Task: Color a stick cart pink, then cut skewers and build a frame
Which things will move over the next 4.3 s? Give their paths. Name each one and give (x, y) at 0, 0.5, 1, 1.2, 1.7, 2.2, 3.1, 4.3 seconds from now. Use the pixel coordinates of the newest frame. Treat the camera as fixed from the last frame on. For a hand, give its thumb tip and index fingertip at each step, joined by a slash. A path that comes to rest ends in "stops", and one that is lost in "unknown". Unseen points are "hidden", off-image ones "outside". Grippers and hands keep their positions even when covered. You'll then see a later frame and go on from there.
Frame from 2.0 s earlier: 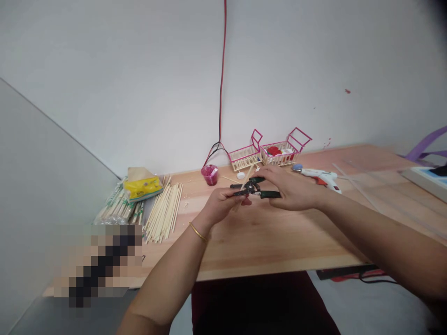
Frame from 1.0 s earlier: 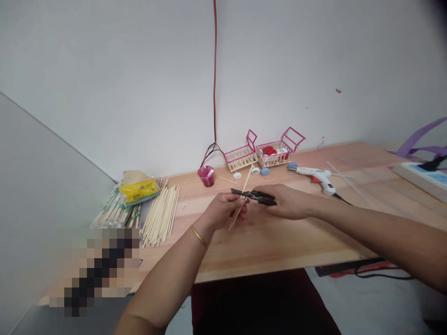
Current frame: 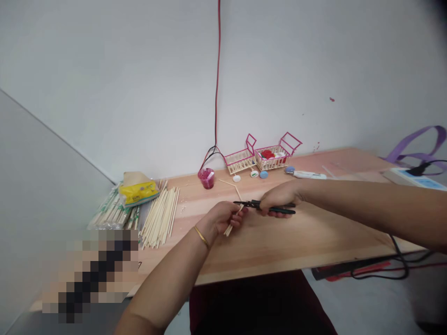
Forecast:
black cutting pliers: (260, 206) (265, 197) (265, 194) (266, 193) (265, 193) (266, 193) (269, 197) (272, 206)
bunch of short wooden sticks: (233, 223) (232, 203) (233, 198) (235, 197) (235, 198) (235, 199) (236, 198) (227, 194)
wooden skewer piece: (238, 193) (244, 178) (252, 174) (253, 174) (256, 171) (257, 170) (259, 172) hidden
left hand: (242, 212)/(246, 210) (239, 201)/(240, 205) (237, 197)/(238, 202) (238, 196)/(239, 201) (237, 195)/(239, 200) (238, 196)/(240, 200) (237, 196)/(244, 191) (232, 190)/(232, 184)
right hand: (263, 216)/(266, 214) (271, 204)/(260, 210) (267, 200)/(257, 199) (266, 201)/(256, 200) (266, 203)/(253, 200) (265, 203)/(255, 200) (270, 206)/(255, 205) (248, 194)/(244, 180)

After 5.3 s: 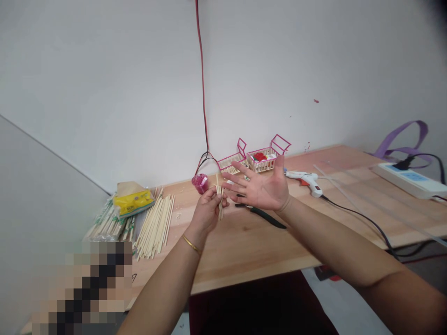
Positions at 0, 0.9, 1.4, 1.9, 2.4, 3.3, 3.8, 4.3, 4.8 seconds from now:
bunch of short wooden sticks: (220, 197) (226, 201) (227, 198) (230, 200) (229, 202) (232, 202) (232, 199) stops
left hand: (225, 195)/(224, 191) (232, 198)/(231, 186) (235, 201)/(228, 184) (236, 209)/(237, 210) (234, 213)/(236, 213) (225, 205)/(225, 199) (225, 216)/(229, 217) (208, 202)/(210, 205) (207, 196)/(210, 195)
right hand: (260, 160)/(231, 162) (227, 197)/(224, 187) (228, 198)/(225, 198) (226, 205)/(229, 207) (227, 205)/(232, 210) (228, 200)/(238, 205) stops

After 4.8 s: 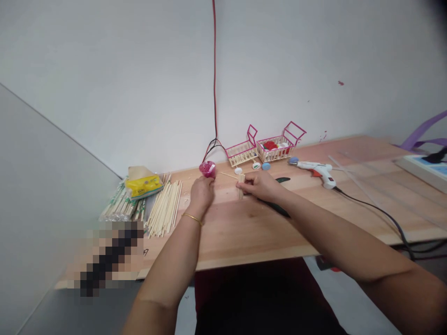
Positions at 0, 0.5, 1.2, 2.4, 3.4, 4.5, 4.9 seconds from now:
left hand: (214, 183)/(217, 182) (214, 196)/(217, 199) (207, 207)/(207, 211) (202, 195)/(207, 198) (196, 199)/(204, 196) (202, 224)/(203, 228) (183, 257)/(181, 265)

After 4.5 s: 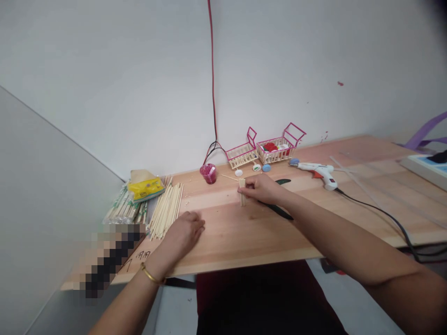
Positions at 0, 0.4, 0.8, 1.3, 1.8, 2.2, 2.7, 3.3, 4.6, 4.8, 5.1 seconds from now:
bunch of short wooden sticks: (242, 191) (242, 191) (242, 190) (238, 191) (237, 189) (234, 188) (233, 189) (234, 188) (228, 193) (228, 183) (225, 188)
left hand: (203, 227)/(204, 230) (184, 260)/(182, 267) (199, 243)/(206, 245) (222, 206)/(224, 206) (241, 198)/(239, 190) (238, 196)/(237, 186) (237, 196)/(236, 192) (236, 198)/(236, 193) (223, 194)/(222, 197) (223, 189)/(223, 182) (228, 188)/(233, 186)
right hand: (239, 190)/(250, 194) (239, 190)/(249, 194) (238, 188)/(247, 194) (235, 190)/(245, 195) (233, 193)/(243, 198) (232, 192)/(241, 196) (231, 188)/(240, 193) (232, 190)/(237, 193) (234, 194)/(236, 198) (231, 189)/(232, 199) (227, 195)/(226, 206)

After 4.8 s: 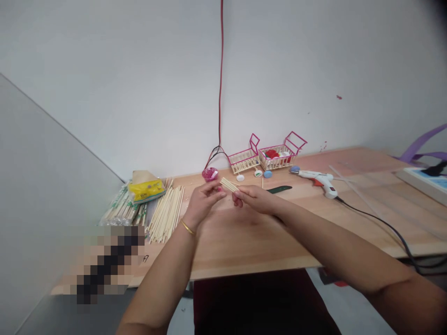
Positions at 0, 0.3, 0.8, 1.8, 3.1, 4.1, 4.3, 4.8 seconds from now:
bunch of short wooden sticks: (231, 187) (228, 192) (232, 198) stops
left hand: (227, 193)/(226, 186) (232, 192)/(237, 191) (235, 197)/(234, 207) (233, 195)/(235, 195) (235, 199)/(239, 199) stops
right hand: (234, 193)/(234, 204) (231, 199)/(229, 211) (227, 207)/(229, 213) (228, 209)/(232, 214) (230, 212)/(236, 217) (230, 212)/(231, 214) (230, 212)/(232, 215) (239, 204)/(236, 204)

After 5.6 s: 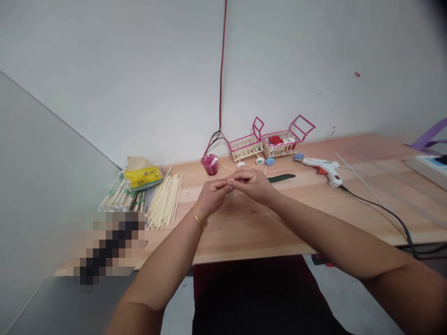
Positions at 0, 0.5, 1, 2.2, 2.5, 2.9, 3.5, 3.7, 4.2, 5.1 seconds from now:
black cutting pliers: (274, 181) (274, 181) (262, 189) (241, 180) (241, 180) (242, 180) (241, 181) (240, 180) (244, 182) (245, 183)
left hand: (235, 186)/(239, 182) (233, 183)/(234, 182) (229, 181)/(230, 182) (238, 189)/(245, 190) (239, 189)/(245, 190) (240, 189)/(245, 192) (239, 189)/(245, 191) (239, 189)/(245, 189) (238, 189)/(247, 184) (237, 191)/(240, 196)
right hand: (229, 181)/(227, 181) (240, 188)/(236, 175) (270, 199)/(266, 180) (260, 193)/(243, 172) (260, 194)/(242, 173) (261, 195)/(242, 173) (261, 195)/(242, 173) (261, 194)/(241, 174) (260, 194)/(242, 173) (259, 192)/(248, 180)

